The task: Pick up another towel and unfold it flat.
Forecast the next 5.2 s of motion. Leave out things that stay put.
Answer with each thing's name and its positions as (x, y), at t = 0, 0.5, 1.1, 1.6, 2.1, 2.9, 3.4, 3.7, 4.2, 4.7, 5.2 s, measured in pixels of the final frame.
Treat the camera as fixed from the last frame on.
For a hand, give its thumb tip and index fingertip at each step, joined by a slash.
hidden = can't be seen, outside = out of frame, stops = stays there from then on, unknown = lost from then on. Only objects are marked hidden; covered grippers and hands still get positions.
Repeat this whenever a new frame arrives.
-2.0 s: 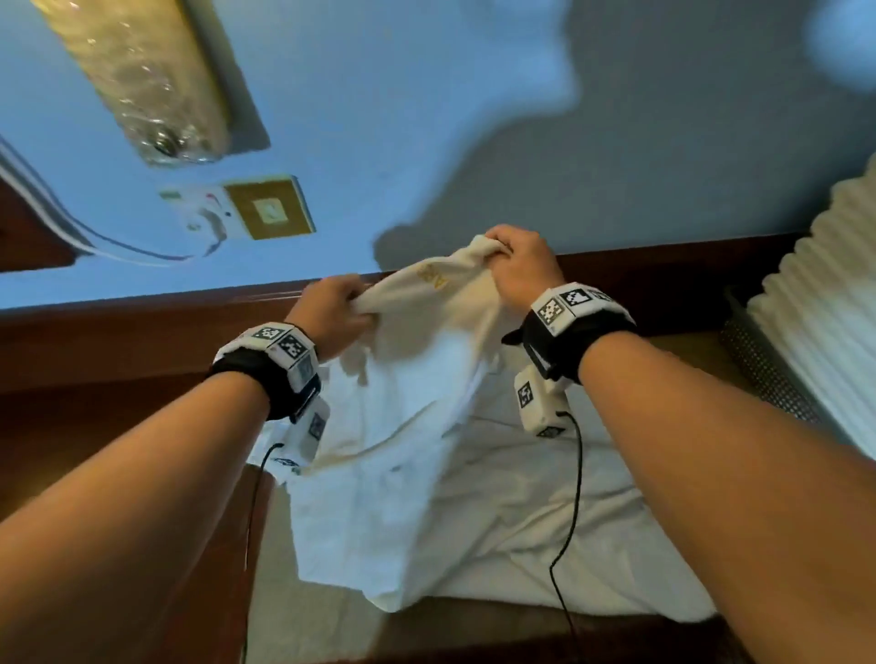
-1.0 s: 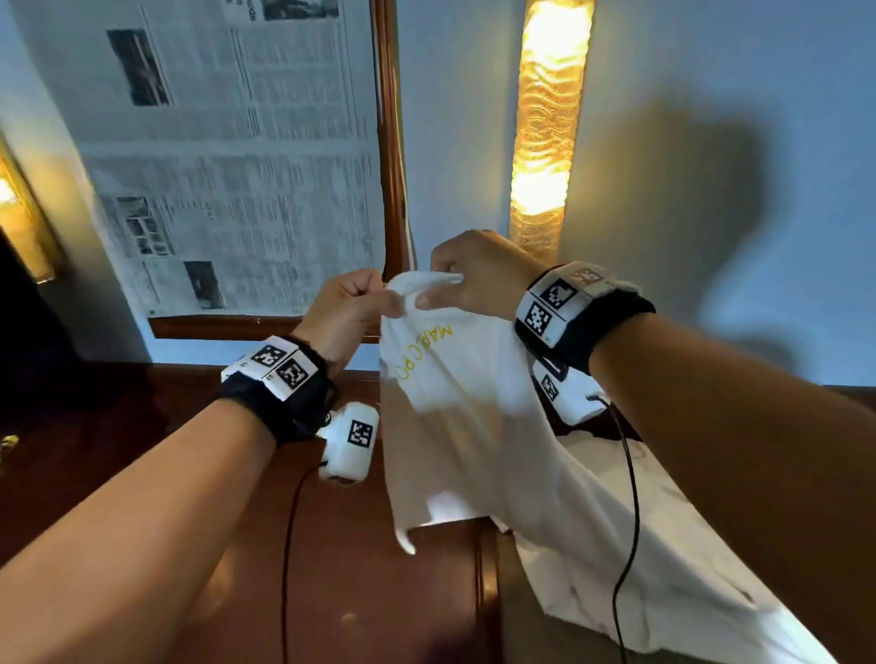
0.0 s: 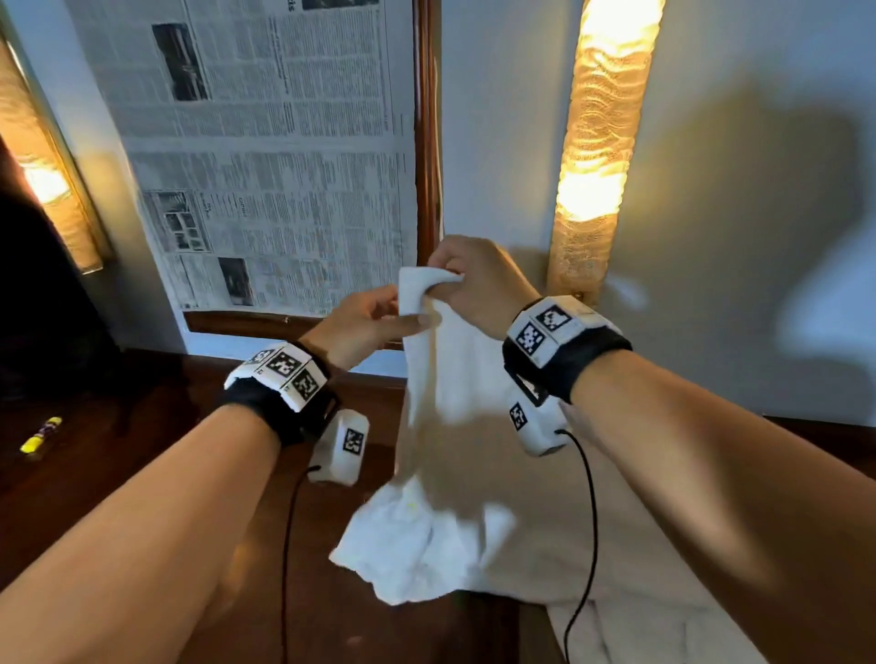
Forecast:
white towel with gold lettering: (472, 472) (377, 466) (288, 497) (370, 497) (456, 562) (352, 640) outside outside outside outside outside
left hand: (429, 327)/(429, 311) (237, 279)/(247, 296) (293, 324)/(297, 343) (307, 297)/(315, 332) (456, 310)/(425, 358) (340, 372)/(352, 416) outside outside outside outside outside
right hand: (430, 290)/(430, 279) (486, 374)/(494, 389) (305, 320)/(314, 334) (575, 458)/(567, 448) (511, 347)/(522, 368) (397, 342)/(395, 355) (202, 542)/(246, 570) (200, 607)/(187, 657) outside (348, 576)/(315, 580) outside

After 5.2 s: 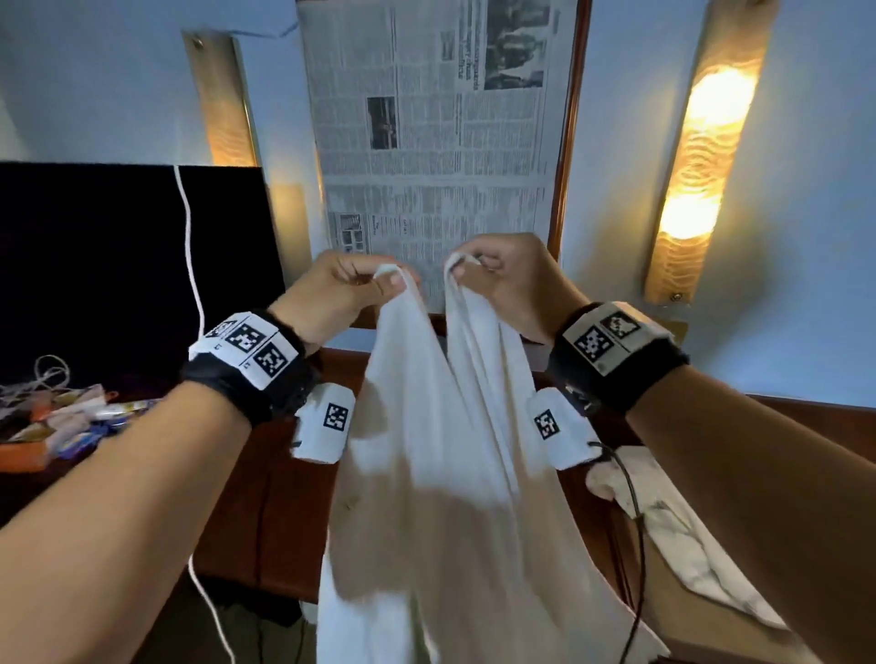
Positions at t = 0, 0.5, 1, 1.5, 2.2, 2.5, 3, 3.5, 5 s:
white towel with gold lettering: (445, 493) (440, 417) (420, 406) (438, 412) (437, 454) (440, 472) (445, 479) (418, 501) (295, 537)
left hand: (405, 278)/(418, 289) (404, 231)/(411, 234) (405, 221)/(409, 223) (408, 239)/(414, 243) (434, 277)/(421, 272) (440, 294)/(438, 320) (432, 297)/(418, 321) (424, 322)/(416, 338) (145, 350)/(157, 360)
right hand: (457, 267)/(452, 277) (424, 212)/(418, 223) (434, 191)/(438, 206) (425, 207)/(432, 224) (422, 251)/(433, 285) (436, 269)/(450, 282) (444, 297)/(444, 303) (439, 347)/(430, 353) (481, 545)/(481, 554)

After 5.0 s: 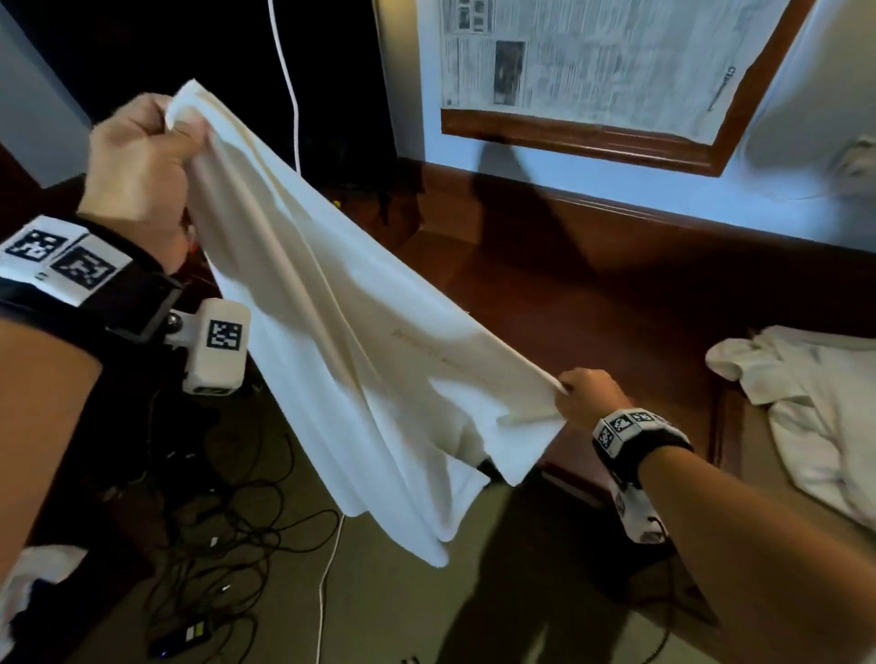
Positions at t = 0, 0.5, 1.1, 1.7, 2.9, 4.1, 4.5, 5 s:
white towel with gold lettering: (370, 349) (377, 394) (399, 364) (425, 403) (699, 359) (505, 397) (504, 364) (513, 392)
left hand: (194, 112)/(206, 126) (402, 204)/(404, 221) (374, 168)/(372, 192) (401, 181)/(399, 198) (710, 239)/(666, 282) (560, 252)/(547, 271) (442, 348)/(424, 366) (408, 301)/(397, 302)
right hand: (564, 397)/(562, 405) (450, 322)/(446, 328) (455, 396)/(479, 422) (618, 514)/(622, 507) outside (547, 308)/(558, 309) (584, 211)/(588, 233) (658, 278)/(656, 296)

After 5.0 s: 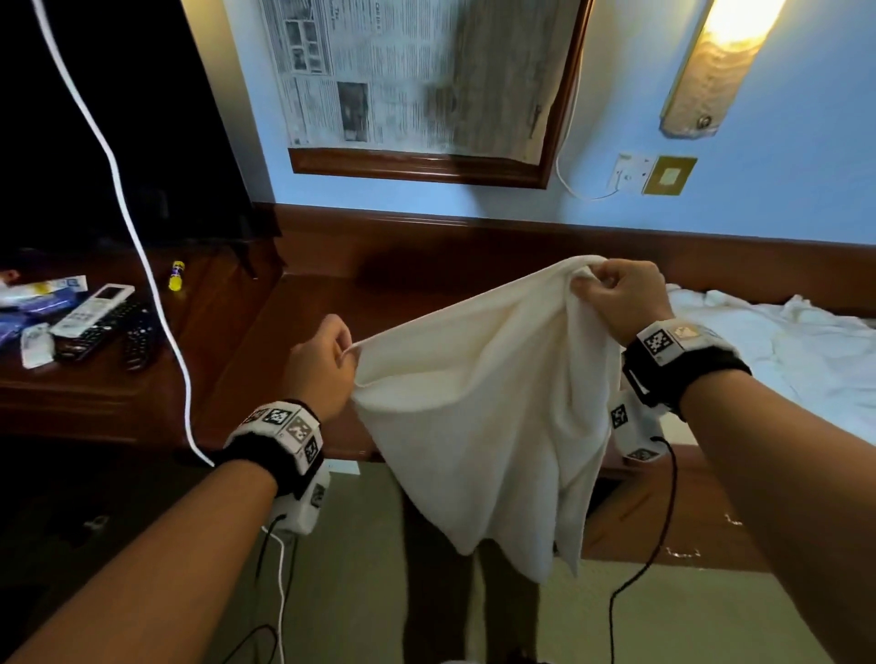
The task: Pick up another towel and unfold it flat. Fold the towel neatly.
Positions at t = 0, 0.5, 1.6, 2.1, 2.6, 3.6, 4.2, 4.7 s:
white towel with gold lettering: (493, 404) (513, 431) (447, 452) (435, 425) (427, 351) stops
left hand: (354, 348)/(345, 353) (388, 397)/(373, 408) (191, 365)/(194, 367) unknown
right hand: (576, 272)/(578, 287) (614, 315)/(617, 338) (681, 395)/(676, 398) (662, 356)/(657, 346) (608, 277)/(605, 266) (506, 352)/(516, 336) (498, 365)/(515, 350) (497, 360)/(513, 344)

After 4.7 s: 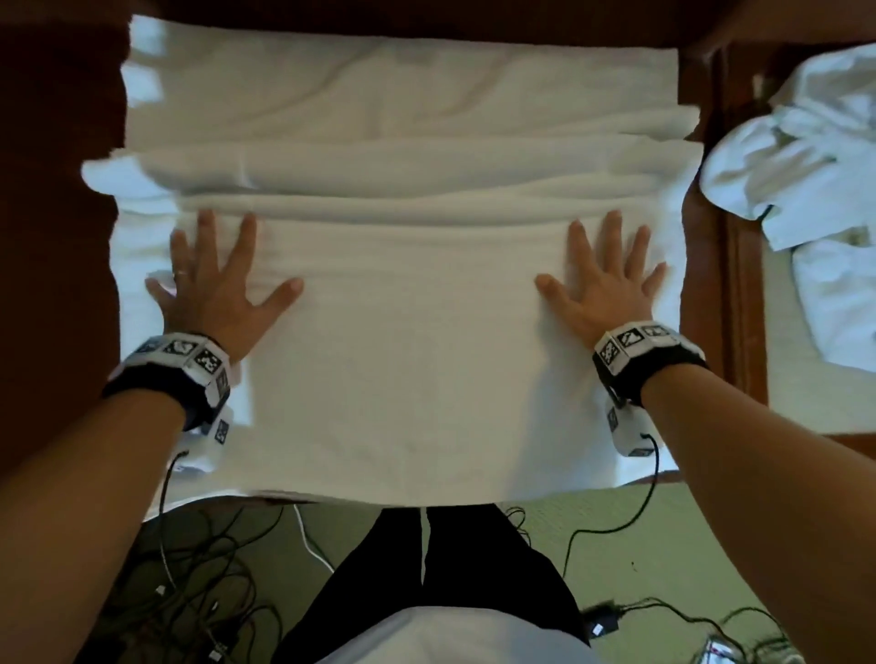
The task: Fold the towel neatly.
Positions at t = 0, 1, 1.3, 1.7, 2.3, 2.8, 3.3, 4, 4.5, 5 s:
white towel with gold lettering: (404, 274) (394, 294) (395, 312) (381, 302) (392, 314) (407, 306) (391, 314) (403, 311) (412, 262) (411, 303)
left hand: (303, 286)/(257, 228) (355, 435)/(329, 374) (358, 432)/(329, 375) (357, 431)/(326, 371) (357, 463)/(317, 400) (327, 466)/(281, 399) (331, 464)/(277, 401) (299, 449)/(251, 386) (320, 399)/(261, 322) (262, 529)/(285, 468)
right hand: (541, 281)/(575, 229) (662, 426)/(683, 423) (665, 378)/(674, 396) (533, 432)/(538, 406) (629, 462)/(653, 424) (443, 395)/(466, 415) (625, 439)/(631, 446) (575, 442)/(587, 397) (546, 360)/(574, 295) (599, 502)/(548, 452)

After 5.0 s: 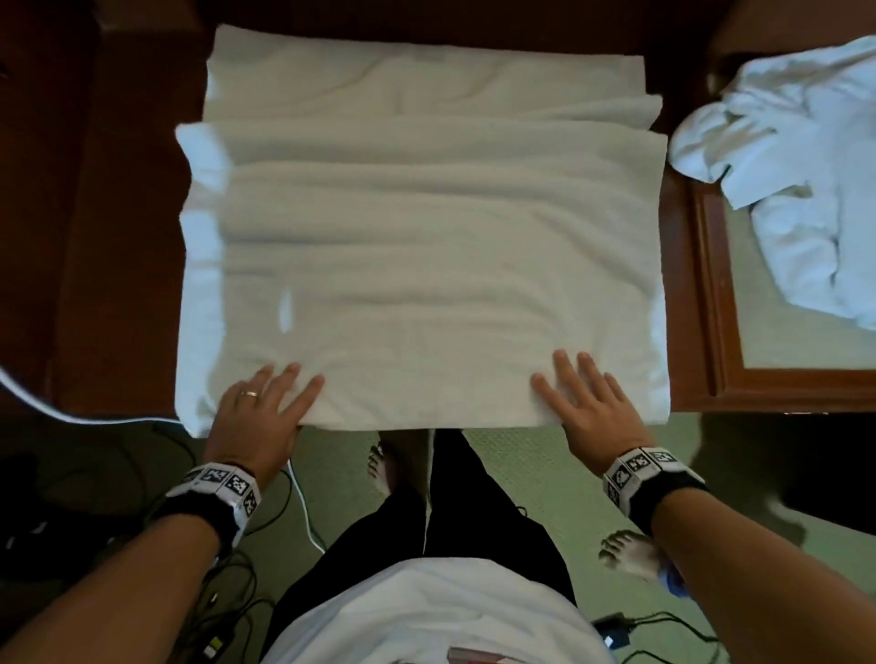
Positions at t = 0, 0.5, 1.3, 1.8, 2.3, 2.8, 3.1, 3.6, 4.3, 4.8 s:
white towel with gold lettering: (424, 240) (421, 250) (431, 212) (429, 206) (418, 226) (420, 225) (425, 225) (411, 232) (412, 263) (419, 254)
left hand: (285, 440)/(309, 385) (209, 396)/(227, 416) (201, 203)/(204, 220) (316, 300)/(292, 251) (374, 335)/(356, 284) (396, 318)/(377, 275) (284, 287)/(261, 242) (331, 362)/(308, 314) (313, 308)/(295, 304) (308, 142)/(300, 119)
right hand: (590, 423)/(543, 378) (598, 396)/(595, 407) (633, 219)/(614, 220) (525, 292)/(537, 249) (419, 340)/(420, 292) (490, 291)/(501, 246) (461, 308)/(471, 259) (563, 338)/(587, 297) (533, 304)/(539, 287) (540, 128)/(540, 109)

